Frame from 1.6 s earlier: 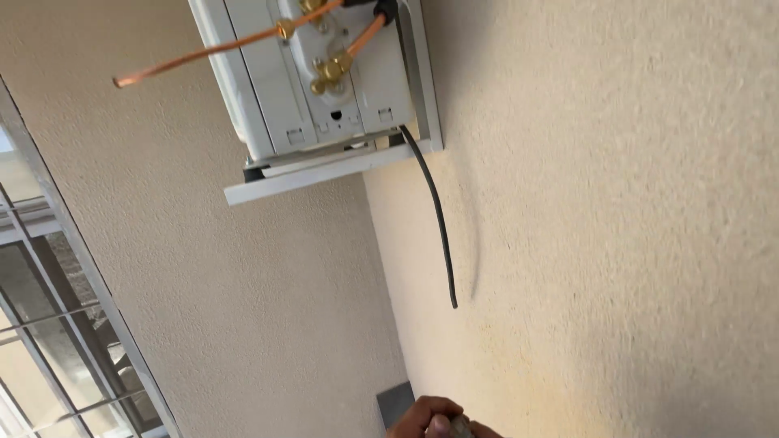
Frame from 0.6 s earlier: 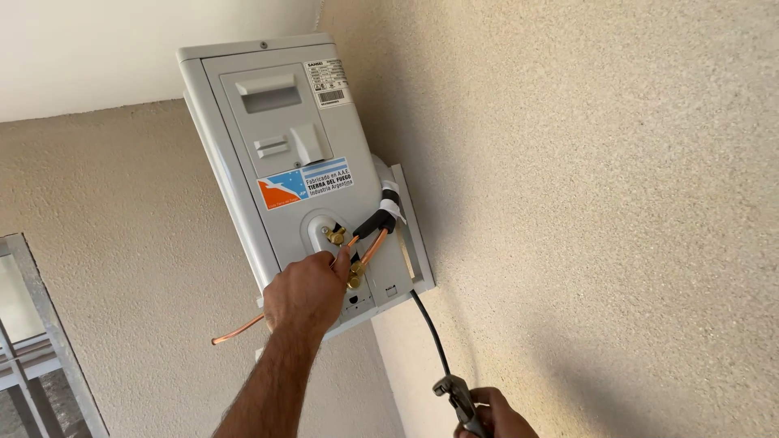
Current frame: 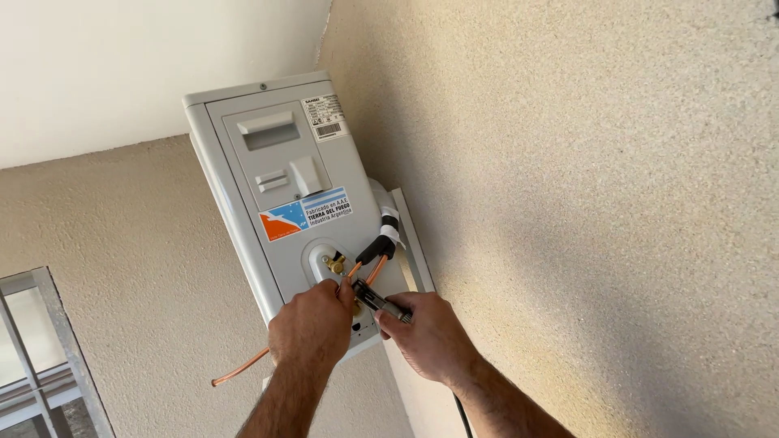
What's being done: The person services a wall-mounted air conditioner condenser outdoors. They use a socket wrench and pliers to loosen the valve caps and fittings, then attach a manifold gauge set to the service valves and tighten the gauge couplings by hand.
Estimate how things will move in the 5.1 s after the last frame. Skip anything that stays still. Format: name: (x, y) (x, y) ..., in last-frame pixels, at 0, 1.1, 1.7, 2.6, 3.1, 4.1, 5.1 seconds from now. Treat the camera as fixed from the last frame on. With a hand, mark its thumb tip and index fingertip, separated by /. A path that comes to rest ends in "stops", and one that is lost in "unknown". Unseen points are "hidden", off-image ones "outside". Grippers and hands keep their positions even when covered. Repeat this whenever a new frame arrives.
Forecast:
long thin copper pipe: (298, 326) (292, 345) (288, 343) (289, 343) (296, 344) (298, 342) (281, 343)
left hand: (348, 281)/(336, 318) (359, 300)/(338, 292) (356, 300)/(338, 288) (355, 301)/(338, 293) (359, 304)/(344, 295) (359, 303)/(342, 296) (344, 311)/(331, 297)
right hand: (377, 312)/(380, 324) (391, 320)/(391, 309) (422, 312)/(405, 323) (422, 313)/(411, 329) (425, 316)/(413, 338) (406, 321)/(412, 325) (409, 306)/(393, 321)

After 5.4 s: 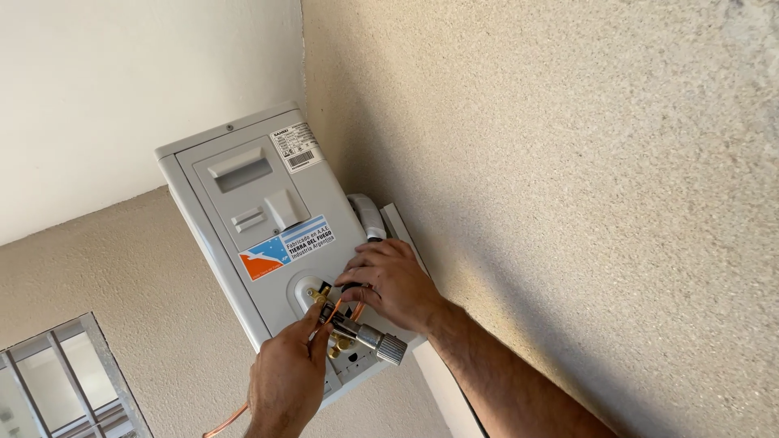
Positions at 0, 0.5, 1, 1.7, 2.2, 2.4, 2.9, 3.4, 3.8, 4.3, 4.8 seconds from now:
metal pipe cutter: (363, 333) (358, 336) (352, 330) (363, 325) (364, 329) (359, 330) (350, 331) (356, 331) (389, 326) (361, 281) (355, 272)
left hand: (328, 331)/(320, 317) (322, 332)/(311, 317) (323, 321)/(310, 314) (332, 325)/(314, 328) (335, 321)/(319, 310) (335, 324)/(316, 309) (327, 327)/(307, 318) (328, 328)/(309, 304) (326, 322)/(312, 331) stops
right hand: (343, 293)/(340, 275) (342, 298)/(345, 283) (343, 347)/(361, 343) (379, 317)/(374, 352) (392, 320)/(377, 335) (365, 349)/(368, 349) (366, 326)/(353, 343) (368, 323)/(344, 343) (383, 333)/(393, 327) (343, 303)/(353, 272) (341, 291)/(352, 263)

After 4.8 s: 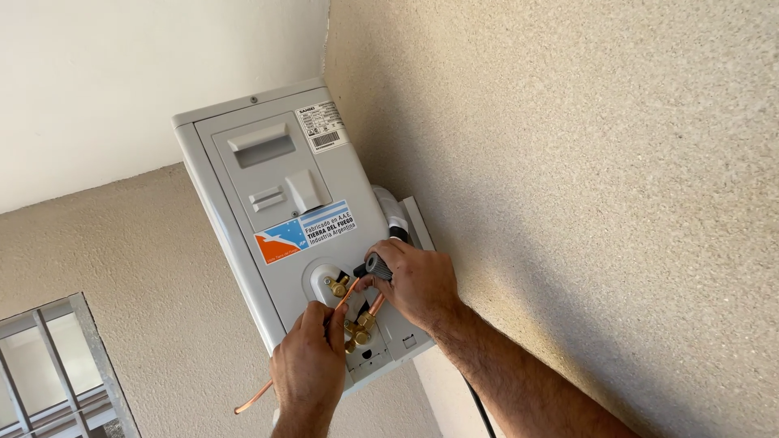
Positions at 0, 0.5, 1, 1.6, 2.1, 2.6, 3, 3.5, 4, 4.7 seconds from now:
metal pipe cutter: (377, 266) (378, 262) (376, 262) (382, 257) (382, 261) (447, 352) (418, 339) (417, 369) (382, 310) (376, 305)
long thin copper pipe: (302, 350) (307, 357) (304, 353) (307, 357) (306, 360) (316, 373) (327, 367) (316, 358) stops
left hand: (342, 312)/(330, 329) (345, 308)/(338, 327) (337, 311)/(328, 327) (336, 317)/(325, 346) (343, 310)/(336, 347) (344, 313)/(347, 365) (346, 312)/(353, 368) (339, 305)/(340, 357) (335, 310)/(338, 359) (339, 307)/(325, 302)
right hand: (362, 284)/(375, 257) (362, 278)/(376, 257) (363, 276)/(375, 258) (367, 268)/(368, 258) (371, 274)/(374, 262) (417, 317)/(432, 335) (420, 306)/(430, 324) (415, 311)/(422, 344) (395, 328)/(392, 302) (391, 331)/(387, 308)

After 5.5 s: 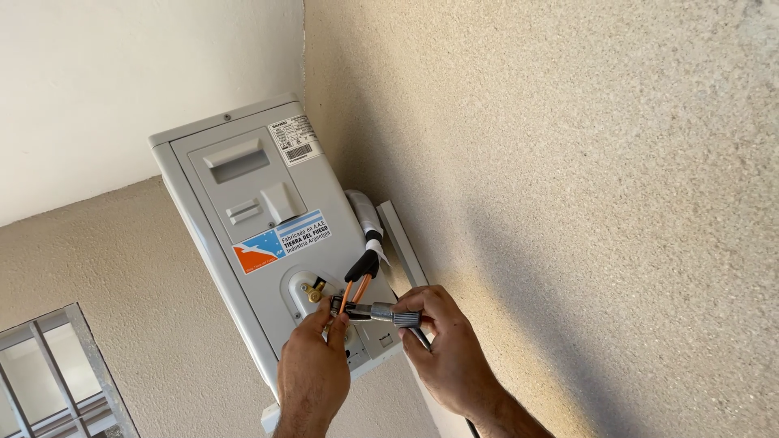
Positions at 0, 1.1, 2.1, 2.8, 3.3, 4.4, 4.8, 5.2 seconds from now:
metal pipe cutter: (377, 311) (378, 312) (384, 312) (309, 320) (329, 297) (362, 304) (373, 306) (389, 286)
long thin copper pipe: (319, 369) (317, 376) (319, 390) (333, 369) (342, 354) (337, 336) (336, 328) (333, 346)
left hand: (339, 317)/(327, 311) (338, 320)/(331, 312) (342, 326)/(337, 319) (387, 353)/(369, 343) (353, 324)/(336, 308) (316, 372)/(305, 369) (348, 306)/(335, 312) (350, 340)/(338, 352)
right hand: (394, 322)/(398, 307) (419, 309)/(418, 328) (412, 297)/(430, 339) (304, 338)/(322, 315) (350, 339)/(353, 316) (303, 338)/(317, 302) (368, 334)/(387, 315) (404, 287)/(413, 278)

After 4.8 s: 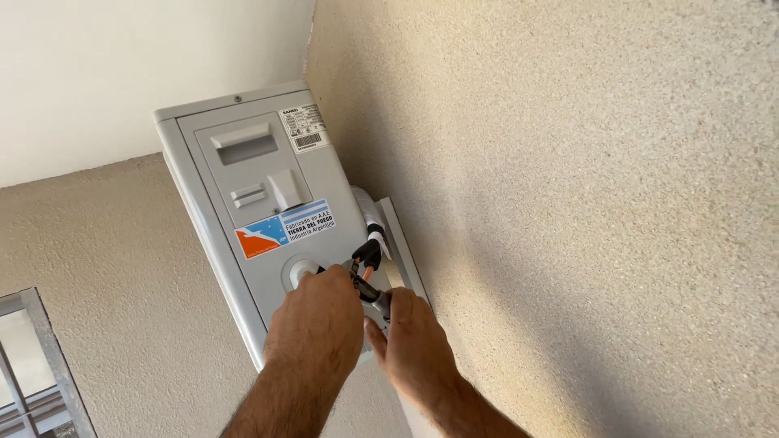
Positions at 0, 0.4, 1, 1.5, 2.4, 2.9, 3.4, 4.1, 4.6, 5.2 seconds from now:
metal pipe cutter: (371, 294) (395, 273) (338, 265) (322, 264) (379, 276) (289, 226) (328, 256) (343, 281) (286, 238) (323, 268)
long thin copper pipe: (335, 316) (333, 336) (306, 337) (285, 337) (308, 337) (301, 341) (294, 344) (284, 341) (312, 331) (281, 349)
left hand: (350, 293)/(335, 298) (352, 330)/(337, 342) (325, 314)/(304, 269) (328, 302)/(287, 282) (337, 312)/(302, 300) (334, 344)/(326, 346) (332, 304)/(317, 320) (333, 297)/(319, 315) (335, 328)/(322, 334) (336, 307)/(322, 318)
right hand: (365, 324)/(386, 305) (414, 276)/(419, 267) (390, 197)/(390, 225) (300, 327)/(321, 302) (414, 274)/(418, 291) (259, 239)/(294, 249) (335, 304)/(342, 287) (322, 328)/(340, 313) (259, 251)/(272, 240) (306, 342)/(317, 304)

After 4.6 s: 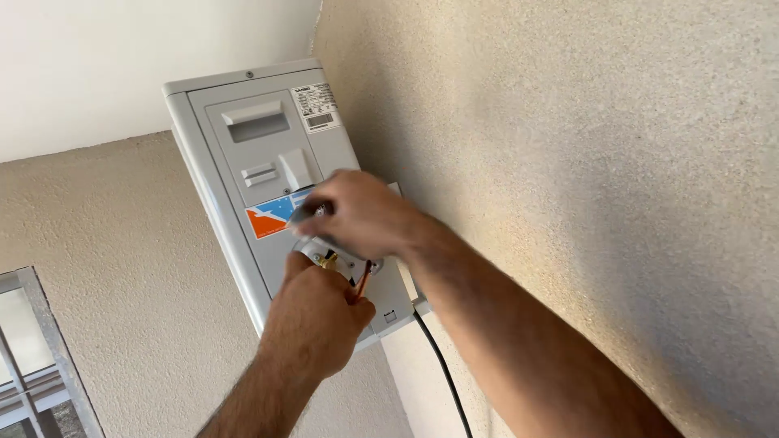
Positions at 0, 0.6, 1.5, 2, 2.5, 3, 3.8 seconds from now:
metal pipe cutter: (319, 221) (353, 253) (405, 267) (299, 255) (346, 257) (394, 274) (362, 254)
long thin copper pipe: (342, 313) (313, 329) (328, 347) (327, 336) (310, 329) (333, 326) (343, 316)
left hand: (366, 310)/(351, 316) (366, 290)/(351, 301) (370, 300)/(355, 324) (344, 327)/(303, 296) (351, 306)/(337, 288) (349, 311)/(321, 290) (374, 300)/(331, 266)
right hand: (295, 233)/(303, 223) (332, 325)/(340, 290) (425, 268)/(422, 267) (287, 236)/(307, 236) (332, 309)/(333, 287) (400, 299)/(410, 288) (393, 261)/(392, 243)

